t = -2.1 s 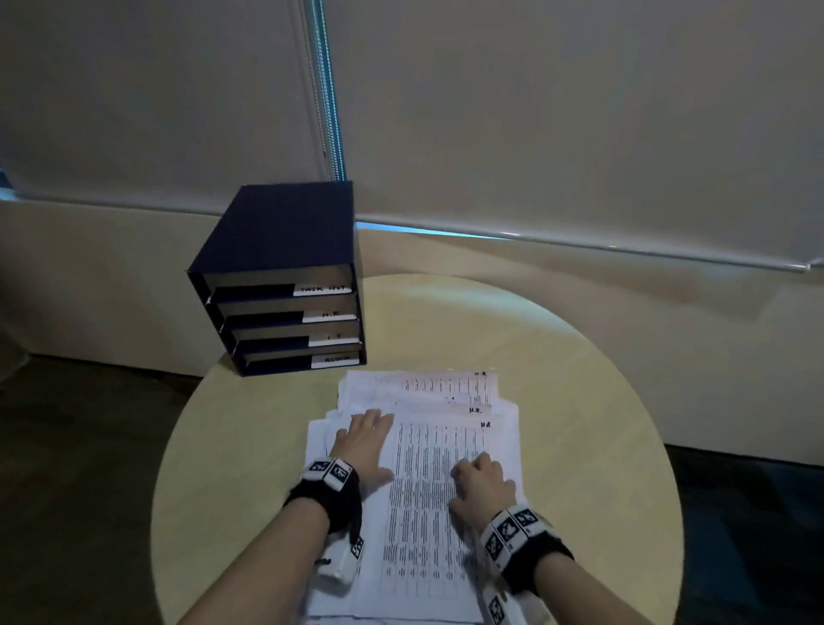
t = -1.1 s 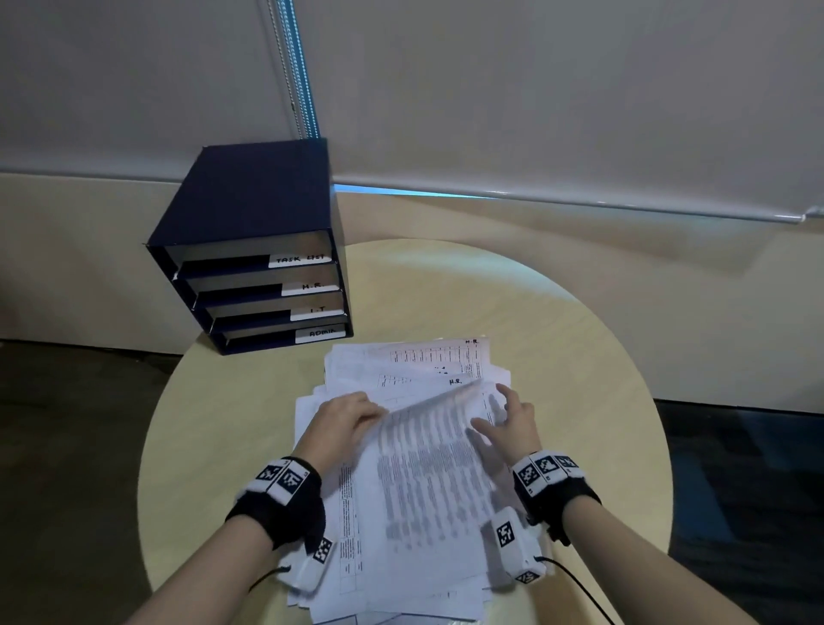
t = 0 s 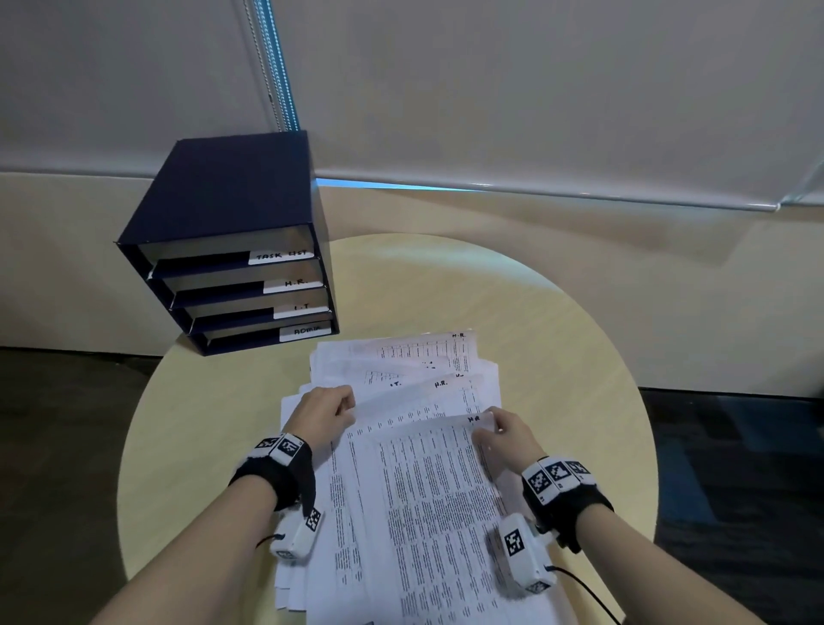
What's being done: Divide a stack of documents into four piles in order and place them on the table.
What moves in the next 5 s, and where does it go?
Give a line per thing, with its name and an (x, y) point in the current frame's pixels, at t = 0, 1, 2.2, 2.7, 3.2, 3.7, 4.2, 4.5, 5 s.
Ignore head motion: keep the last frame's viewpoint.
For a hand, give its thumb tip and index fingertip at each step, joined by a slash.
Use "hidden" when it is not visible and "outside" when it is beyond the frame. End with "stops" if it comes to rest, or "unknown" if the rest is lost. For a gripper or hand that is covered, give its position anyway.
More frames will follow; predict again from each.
printed sheets marked H.R.: (435, 509) (462, 503) (430, 481) (425, 465) (455, 452) (432, 464) (441, 483) (443, 491) (424, 496)
left hand: (347, 415)/(348, 417) (385, 373)/(405, 351) (391, 367)/(403, 366) (352, 267)/(363, 261) (327, 343)/(329, 336) (362, 397)/(349, 377) (396, 394)/(400, 394) (398, 384)/(408, 370) (397, 373)/(396, 389)
right hand: (482, 433)/(480, 427) (510, 425)/(500, 416) (448, 414)/(442, 412) (455, 402)/(446, 406) (529, 383)/(537, 386) (442, 377)/(444, 381) (478, 407)/(472, 388) (471, 417)/(462, 411) (440, 421)/(427, 411)

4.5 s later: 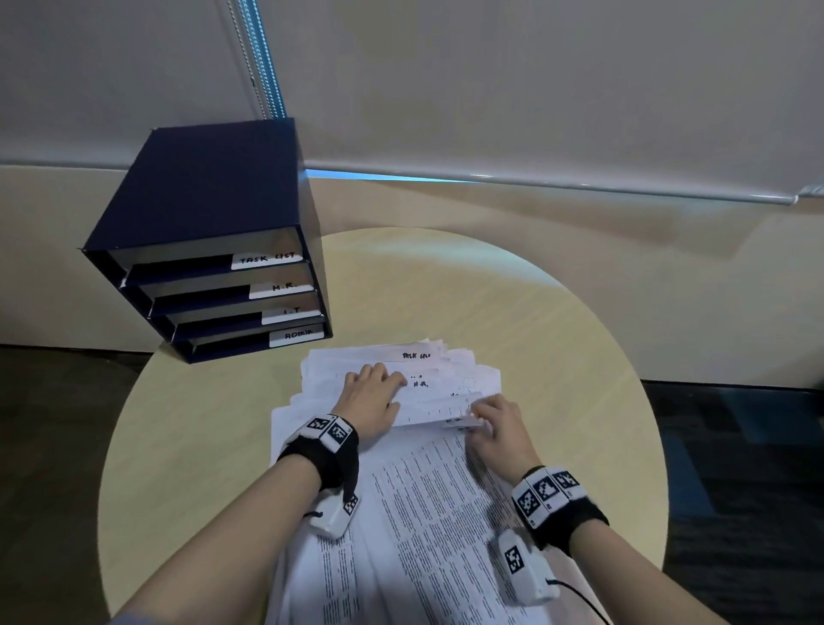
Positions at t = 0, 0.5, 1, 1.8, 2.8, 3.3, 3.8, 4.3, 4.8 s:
printed sheets marked H.R.: (444, 515) (424, 522) (427, 524) (423, 526) (422, 519) (433, 463) (422, 482) (434, 504) (432, 485)
left hand: (395, 396)/(405, 379) (393, 385)/(393, 400) (381, 379)/(390, 367) (388, 406)/(387, 409) (319, 284)/(327, 279) (315, 329)/(320, 301) (379, 393)/(382, 376) (409, 382)/(407, 375) (386, 403)/(396, 385)
right hand: (473, 431)/(463, 426) (439, 436)/(426, 424) (430, 438)/(425, 437) (435, 442)/(432, 443) (441, 427)/(433, 426) (523, 384)/(526, 388) (434, 383)/(443, 390) (469, 432)/(467, 425) (461, 396)/(451, 391)

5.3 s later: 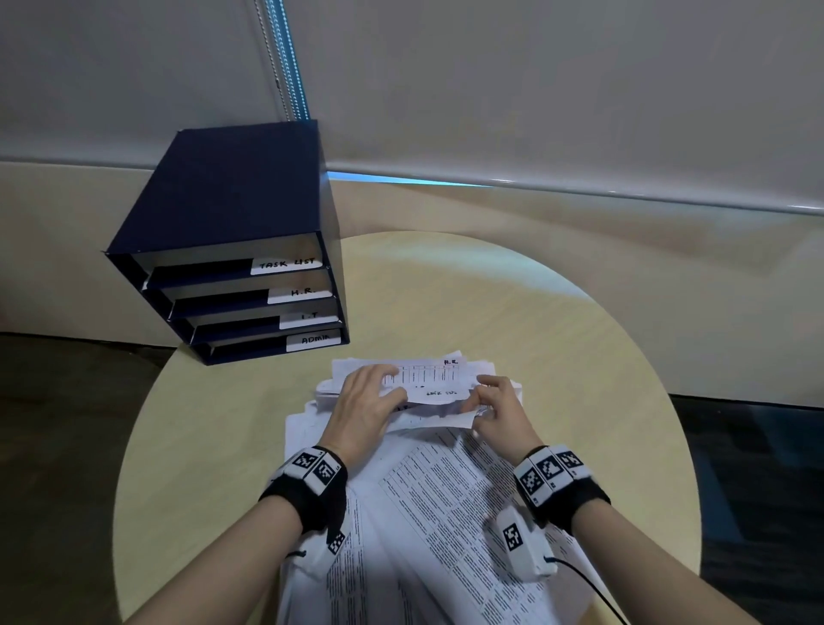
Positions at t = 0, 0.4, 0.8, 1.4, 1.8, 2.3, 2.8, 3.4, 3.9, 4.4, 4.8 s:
printed sheets marked H.R.: (451, 515) (453, 518) (461, 521) (449, 524) (450, 532) (487, 539) (440, 523) (457, 517) (450, 514) (434, 453) (418, 409)
left hand: (399, 414)/(398, 407) (399, 402)/(403, 397) (400, 376)/(405, 376) (417, 381)/(421, 383) (387, 349)/(407, 336) (280, 237)/(273, 225) (391, 407)/(385, 385) (397, 376)/(407, 384) (422, 393)/(399, 394) (362, 388)/(355, 348) (356, 387)/(343, 364)
right hand: (471, 422)/(464, 416) (478, 426)/(464, 422) (460, 419)/(452, 415) (461, 437)/(450, 435) (461, 436)/(448, 431) (517, 423)/(524, 427) (459, 417)/(459, 419) (475, 420)/(475, 420) (466, 408)/(462, 405) (518, 361)/(526, 348) (483, 375)/(505, 343)

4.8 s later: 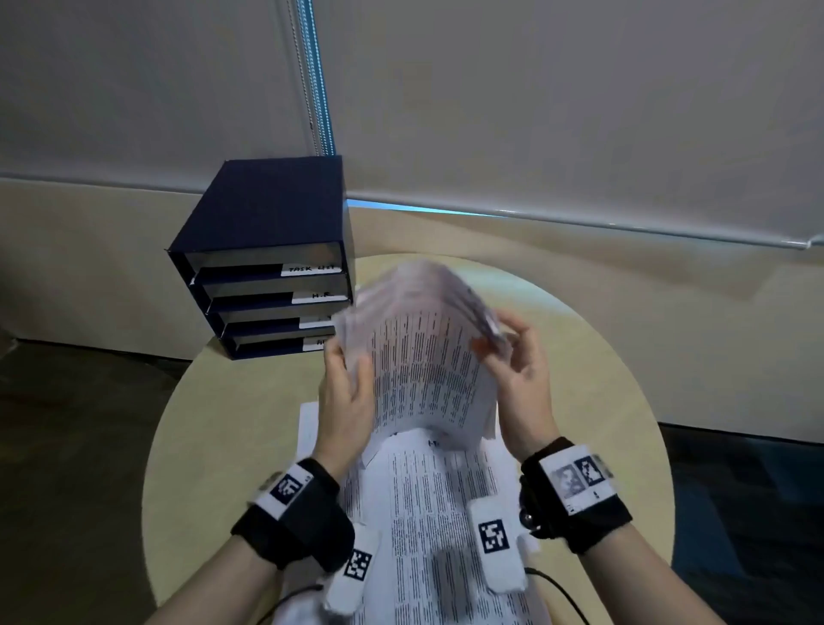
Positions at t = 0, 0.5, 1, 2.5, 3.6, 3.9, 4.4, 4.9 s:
printed sheets marked H.R.: (418, 358) (413, 361) (419, 339) (231, 473) (221, 475) stops
printed sheets marked I.T.: (444, 535) (444, 535) (444, 535) (444, 535) (437, 570) (436, 555) (420, 551) (415, 539)
left hand: (370, 353)/(361, 330) (366, 371)/(354, 360) (383, 380)/(355, 380) (183, 483)/(156, 466) (391, 469)/(398, 468) (393, 470)/(385, 479) (389, 444)/(386, 430) (392, 409)/(384, 417)
right hand: (471, 345)/(489, 318) (462, 357)/(464, 354) (463, 401)/(470, 387) (502, 460)/(494, 440) (489, 476)/(478, 476) (462, 458)/(459, 458) (440, 479)/(441, 477) (439, 477)/(447, 478)

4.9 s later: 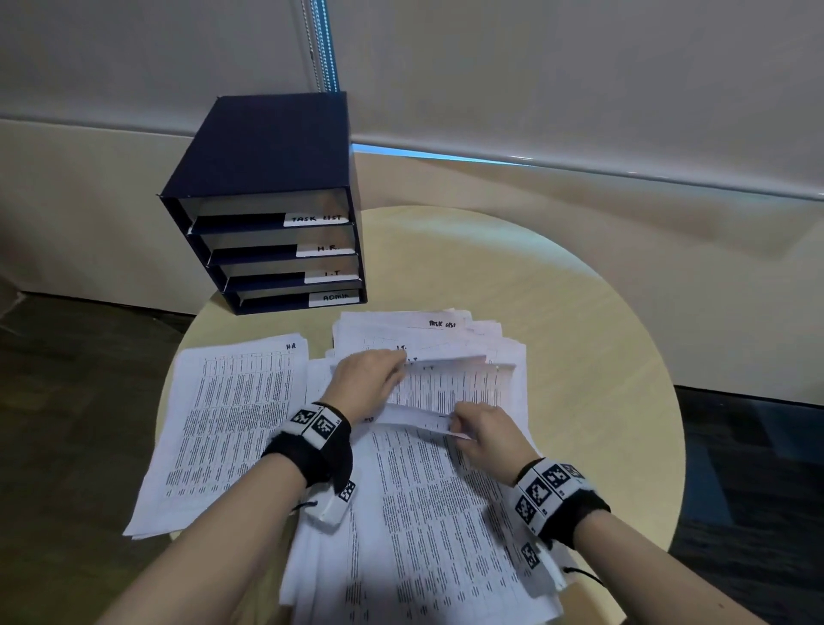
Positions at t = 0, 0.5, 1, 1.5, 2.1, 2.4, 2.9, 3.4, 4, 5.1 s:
printed sheets marked I.T.: (451, 522) (457, 516) (449, 476) (464, 492) (456, 485) (458, 488) (458, 495) (444, 487) (459, 478) (442, 454)
left hand: (403, 368)/(395, 376) (302, 246)/(298, 255) (382, 375)/(367, 371) (415, 396)/(419, 401) (412, 379)/(405, 390) (381, 368)/(379, 344) (380, 378)/(381, 390) (305, 231)/(315, 221) (367, 362)/(374, 330) (360, 354)/(363, 346)
right hand: (451, 436)/(459, 436) (517, 417)/(510, 417) (483, 387)/(482, 384) (474, 406)/(458, 393) (436, 398)/(424, 392) (437, 408)/(425, 403) (440, 411)/(430, 409) (457, 406)/(450, 407) (481, 398)/(481, 399) (444, 366)/(436, 367)

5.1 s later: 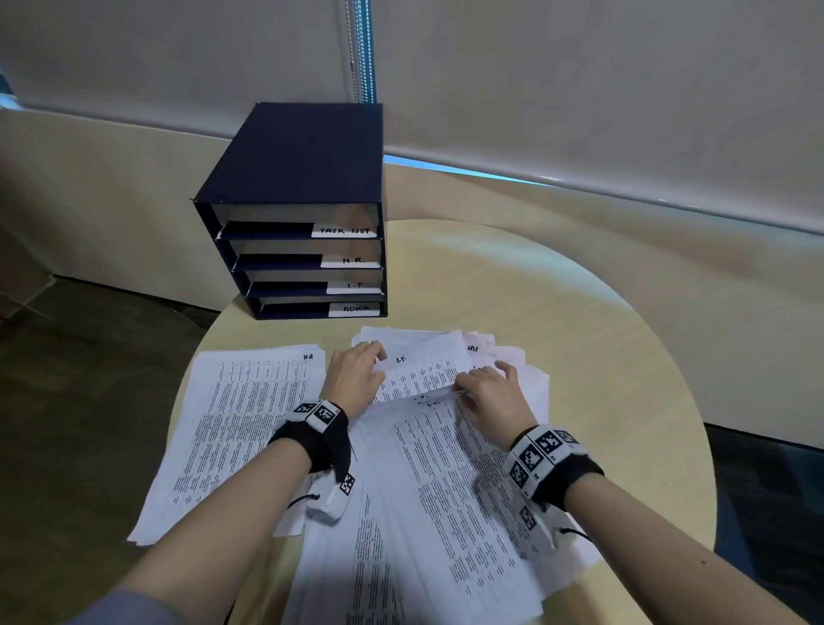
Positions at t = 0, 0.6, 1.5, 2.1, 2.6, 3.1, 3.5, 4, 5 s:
printed sheets marked I.T.: (457, 490) (458, 493) (464, 395) (447, 346) (445, 316) (491, 278) (438, 283) (444, 291) (444, 291)
left hand: (377, 372)/(381, 364) (404, 376)/(396, 390) (417, 353)/(411, 335) (405, 327)/(378, 308) (411, 353)/(387, 334) (401, 351)/(405, 341) (398, 400)/(397, 385) (389, 394)/(380, 403) (378, 398)/(384, 404)
right hand: (463, 393)/(455, 393) (460, 397)/(458, 399) (530, 330)/(552, 302) (486, 351)/(502, 332) (469, 357)/(471, 347) (515, 333)/(517, 336) (476, 316)/(480, 314) (500, 394)/(499, 400) (491, 448)/(495, 450)

